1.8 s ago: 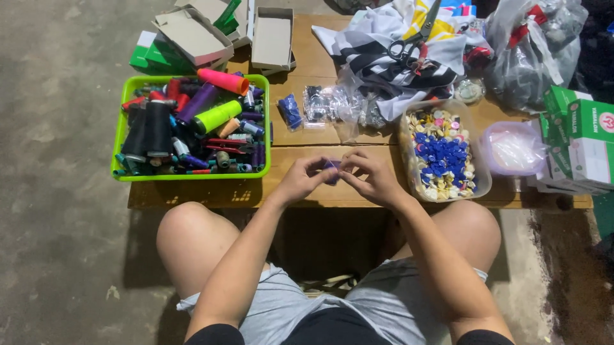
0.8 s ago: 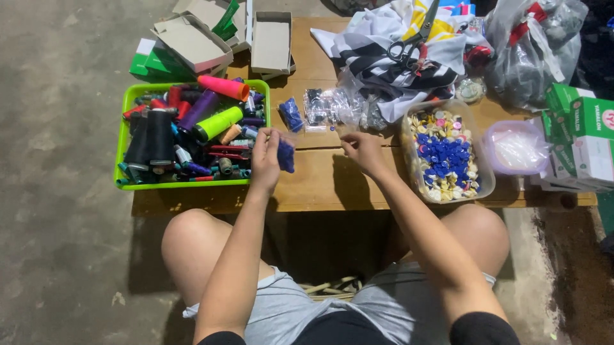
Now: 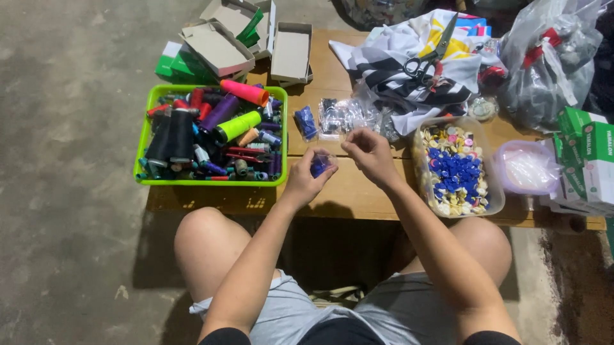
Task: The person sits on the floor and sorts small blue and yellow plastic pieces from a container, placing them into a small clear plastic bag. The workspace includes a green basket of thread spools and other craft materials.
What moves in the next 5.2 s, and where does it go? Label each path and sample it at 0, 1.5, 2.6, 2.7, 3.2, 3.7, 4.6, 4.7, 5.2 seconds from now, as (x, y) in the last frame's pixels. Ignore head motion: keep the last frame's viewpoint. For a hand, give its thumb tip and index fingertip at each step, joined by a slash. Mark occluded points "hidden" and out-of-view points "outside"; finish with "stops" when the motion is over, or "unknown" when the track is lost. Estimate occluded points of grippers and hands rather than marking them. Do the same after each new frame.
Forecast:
small clear bag full of blue pieces: (319, 164) (315, 99) (322, 111) stops
small clear plastic bag: hidden hidden hidden hidden hidden (378, 162) (354, 189) (354, 187) (352, 181)
left hand: (336, 170)/(327, 154) (323, 168)/(320, 165) (378, 203)/(379, 200) (396, 191)/(397, 185) (388, 122)/(368, 113) (382, 174)/(384, 156) (345, 179)/(346, 181) (344, 177)/(344, 177) (333, 167)/(334, 172)
right hand: (342, 143)/(344, 140) (321, 104)/(320, 101) (437, 187)/(446, 172) (459, 197)/(457, 183) (490, 212)/(494, 197) (436, 183)/(437, 166) (367, 194)/(369, 190) (369, 190)/(371, 189) (368, 185)/(368, 185)

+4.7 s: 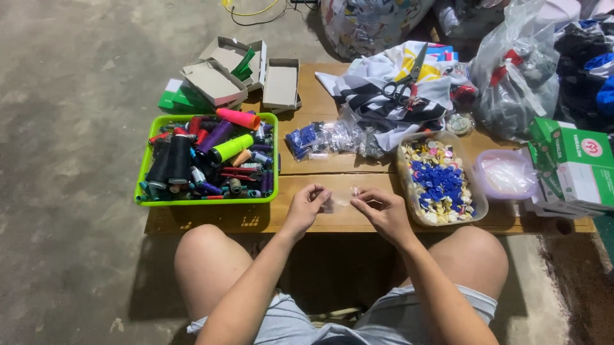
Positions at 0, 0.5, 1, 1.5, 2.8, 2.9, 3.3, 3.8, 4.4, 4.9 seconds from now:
small clear plastic bag: (339, 199) (336, 194) (337, 196) (342, 197) (342, 207) (343, 207) (350, 210) (347, 211) (343, 209) (340, 206)
left hand: (329, 191)/(330, 192) (318, 182)/(320, 187) (327, 190)/(319, 183) (327, 198)/(328, 189) (346, 225)/(350, 194) (344, 227)/(351, 193) (355, 229)/(358, 200) (356, 225)/(355, 201) (355, 222)/(354, 200) (352, 219)/(351, 197)
right hand: (351, 201)/(354, 200) (351, 196)/(350, 196) (353, 195)/(350, 192) (359, 192)/(358, 189) (343, 214)/(345, 211) (345, 215)/(348, 212) (354, 221)/(357, 216) (447, 195)/(450, 172) (428, 181)/(426, 175) (444, 186)/(439, 179)

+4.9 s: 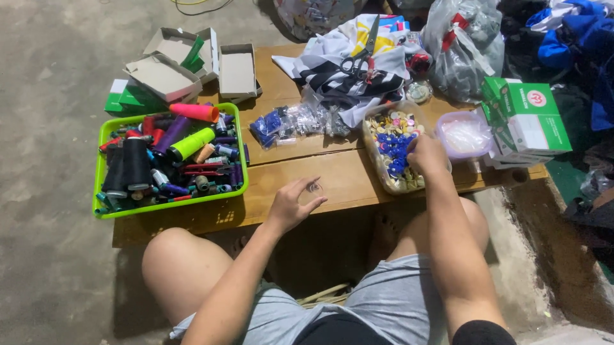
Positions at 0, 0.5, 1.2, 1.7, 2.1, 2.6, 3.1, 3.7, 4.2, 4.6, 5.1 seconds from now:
right hand: (410, 156)/(405, 149) (411, 157)/(405, 154) (407, 158)/(406, 153) (373, 140)/(374, 135) (314, 177)/(311, 172) (316, 182)/(309, 177) (324, 172)/(318, 161) (320, 174)/(319, 158) (312, 181)/(312, 170) (316, 179)/(311, 171) (313, 181)/(313, 177)

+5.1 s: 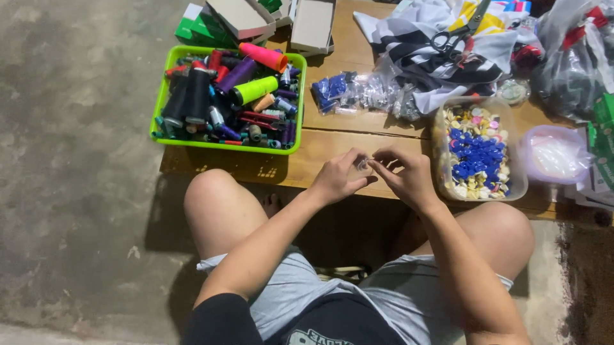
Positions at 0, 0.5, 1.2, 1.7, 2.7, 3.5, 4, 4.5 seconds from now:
right hand: (372, 161)/(374, 156) (371, 160)/(371, 158) (369, 164)/(370, 160) (371, 165)/(374, 161) (376, 159)/(376, 153) (468, 172)/(474, 163) (455, 178)/(456, 167) (459, 176)/(460, 174)

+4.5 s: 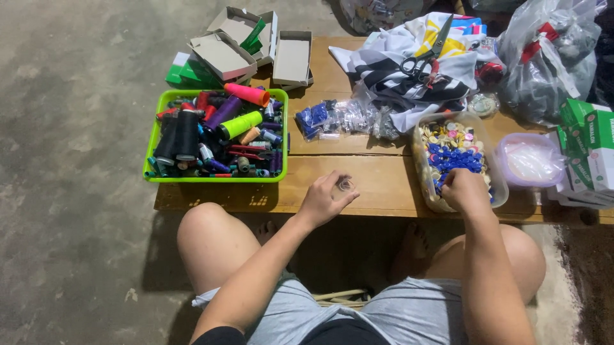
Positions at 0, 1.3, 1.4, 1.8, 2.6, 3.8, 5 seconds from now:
right hand: (443, 189)/(444, 186) (362, 184)/(360, 178) (359, 184)/(356, 180) (355, 188)/(352, 184) (354, 188)/(351, 187) stops

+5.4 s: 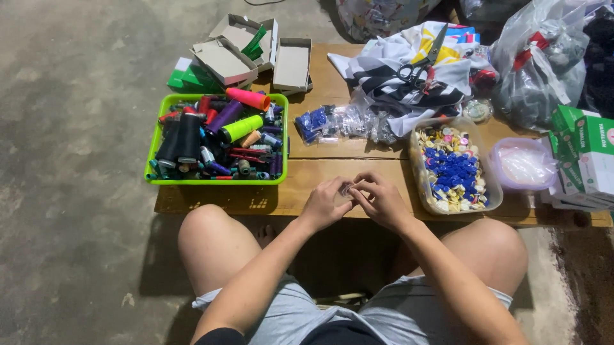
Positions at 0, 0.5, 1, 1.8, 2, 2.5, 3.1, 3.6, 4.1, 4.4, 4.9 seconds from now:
pinch of small blue plastic pieces: hidden hidden hidden hidden hidden hidden hidden hidden (344, 204) (337, 191) (338, 193)
left hand: (352, 204)/(353, 186) (351, 205)/(353, 187) (351, 206)/(354, 187) (352, 207)/(354, 188) (353, 206)/(354, 188) (353, 206)/(353, 188) (352, 207)/(354, 188) (357, 208)/(352, 178) (355, 196)/(354, 185) (356, 202)/(346, 166) (354, 195)/(351, 170)
right hand: (353, 191)/(353, 192) (354, 191)/(353, 193) (354, 192)/(353, 194) (354, 193)/(353, 195) (353, 192)/(353, 195) (353, 192)/(353, 195) (354, 193)/(354, 196) (353, 191)/(354, 194) (369, 172)/(367, 175) (364, 171)/(363, 172) (352, 183)/(348, 181)

